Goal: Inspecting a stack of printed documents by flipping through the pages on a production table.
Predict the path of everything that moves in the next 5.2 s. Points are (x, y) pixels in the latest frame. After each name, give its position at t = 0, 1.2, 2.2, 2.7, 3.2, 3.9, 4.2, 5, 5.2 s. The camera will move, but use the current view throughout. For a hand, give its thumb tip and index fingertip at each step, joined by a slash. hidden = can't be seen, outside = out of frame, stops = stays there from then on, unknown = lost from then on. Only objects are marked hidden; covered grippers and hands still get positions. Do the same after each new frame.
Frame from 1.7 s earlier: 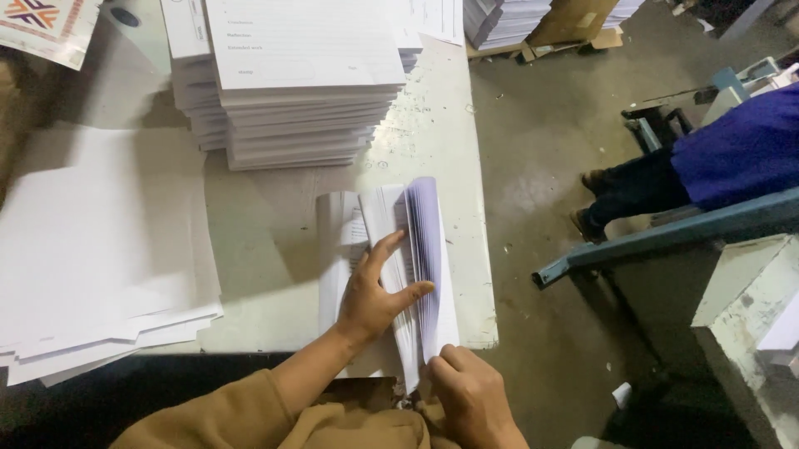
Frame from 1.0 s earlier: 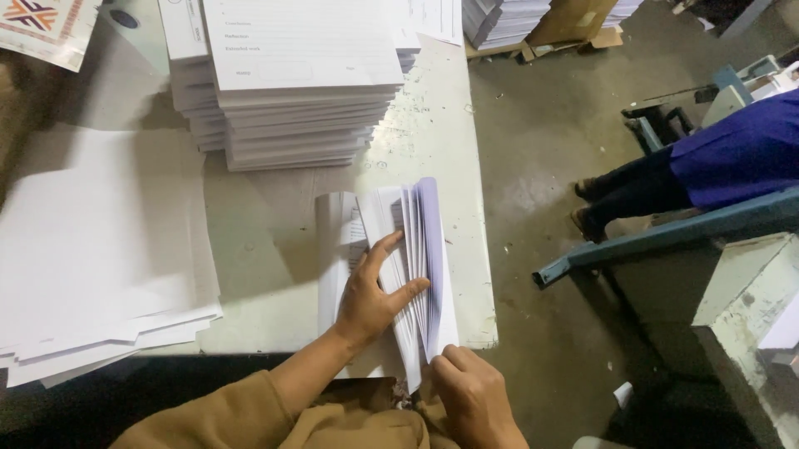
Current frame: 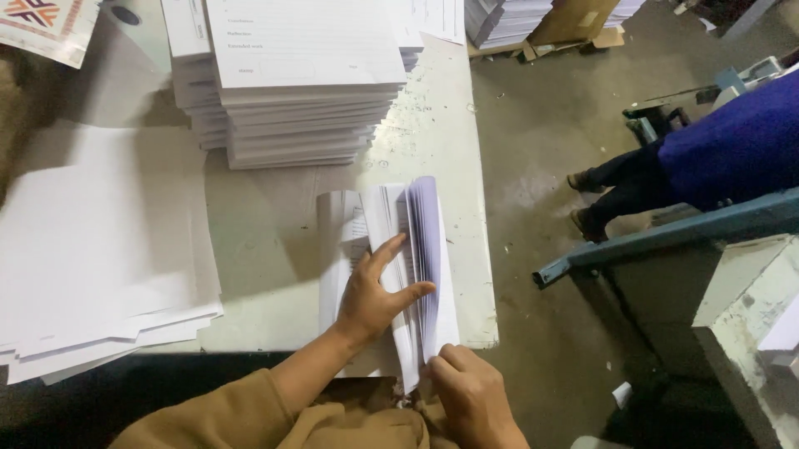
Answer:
left hand: (432, 289)/(403, 235) (413, 280)/(400, 218) (413, 279)/(420, 255) (435, 290)/(411, 255) (432, 285)/(409, 256) (413, 280)/(394, 236) (411, 278)/(423, 252) (433, 286)/(407, 230) (432, 286)/(408, 230)
right hand: (421, 385)/(443, 392) (444, 355)/(464, 374) (442, 358)/(450, 373) (413, 387)/(440, 392) (426, 378)/(441, 388) (448, 352)/(461, 368) (443, 358)/(454, 375) (428, 379)/(440, 387) (426, 377)/(438, 384)

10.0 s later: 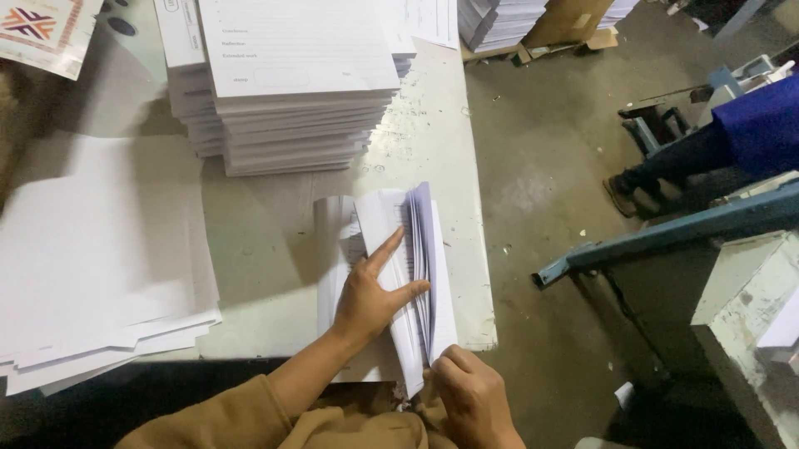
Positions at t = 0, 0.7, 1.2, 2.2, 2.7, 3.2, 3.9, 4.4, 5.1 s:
left hand: (429, 287)/(401, 227) (404, 282)/(421, 249) (423, 281)/(414, 245) (427, 285)/(405, 235) (426, 285)/(403, 234) (428, 286)/(404, 234) (426, 286)/(405, 235) (428, 286)/(405, 235) (408, 285)/(404, 221)
right hand: (431, 378)/(445, 395) (447, 358)/(459, 372) (427, 381)/(437, 385) (431, 372)/(438, 386) (426, 384)/(438, 390) (424, 381)/(435, 387) (430, 372)/(448, 391) (431, 378)/(445, 388) (449, 366)/(463, 370)

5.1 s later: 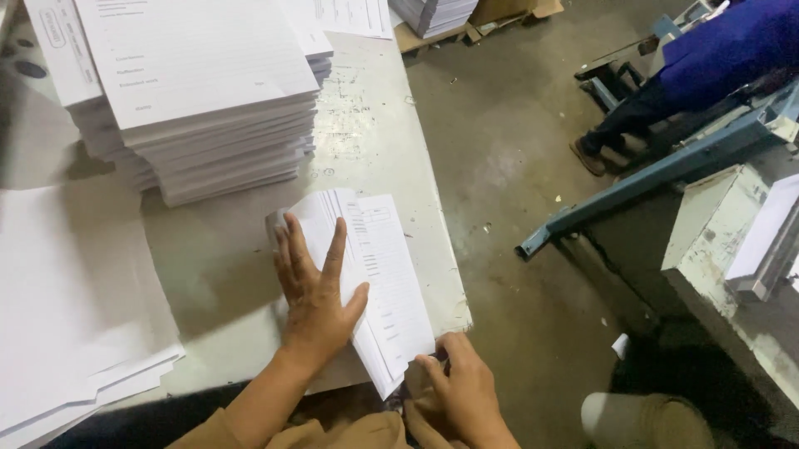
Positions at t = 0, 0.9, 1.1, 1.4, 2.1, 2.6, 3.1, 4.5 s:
left hand: (363, 286)/(343, 224) (409, 293)/(347, 219) (407, 293)/(344, 219) (396, 289)/(338, 222) (384, 286)/(339, 222) (360, 281)/(378, 273) (391, 283)/(364, 287) (356, 283)/(373, 260)
right hand: (423, 357)/(438, 358) (407, 359)/(427, 376) (412, 360)/(427, 379) (412, 358)/(418, 375) (411, 357)/(423, 378) (413, 347)/(430, 358) (404, 363)/(413, 375) (406, 353)/(417, 369)

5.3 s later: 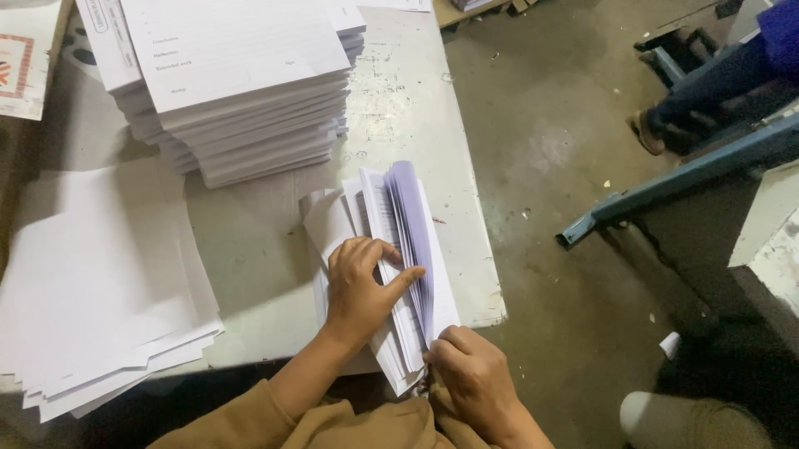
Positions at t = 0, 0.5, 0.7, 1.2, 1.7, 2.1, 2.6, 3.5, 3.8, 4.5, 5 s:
left hand: (422, 271)/(396, 268) (396, 267)/(386, 266) (393, 268)/(400, 241) (423, 274)/(394, 272) (418, 270)/(392, 270) (392, 265)/(383, 262) (421, 272)/(394, 269) (396, 265)/(385, 269) (389, 266)/(399, 249) (422, 277)/(393, 273) (418, 274)/(392, 273)
right hand: (431, 355)/(441, 367) (448, 336)/(463, 352) (440, 341)/(454, 355) (426, 348)/(446, 369) (428, 348)/(444, 368) (445, 337)/(460, 350) (426, 351)/(441, 368) (442, 339)/(451, 352) (450, 336)/(460, 344) (433, 361)/(434, 367) (434, 361)/(432, 367)

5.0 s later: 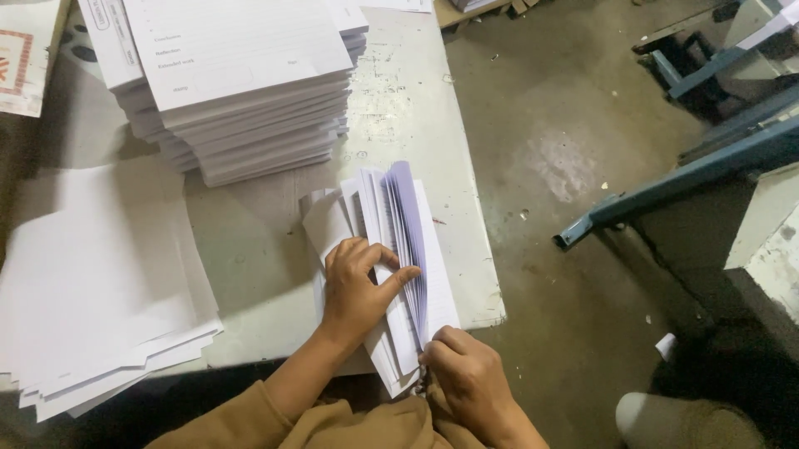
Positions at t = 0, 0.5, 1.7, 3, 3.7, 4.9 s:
left hand: (419, 274)/(392, 273) (396, 266)/(388, 263) (415, 271)/(390, 271) (393, 266)/(382, 269) (411, 271)/(395, 270) (388, 265)/(382, 226)
right hand: (434, 361)/(432, 367) (440, 340)/(448, 354) (420, 350)/(438, 372) (443, 333)/(455, 351) (425, 360)/(430, 373) (421, 359)/(426, 362)

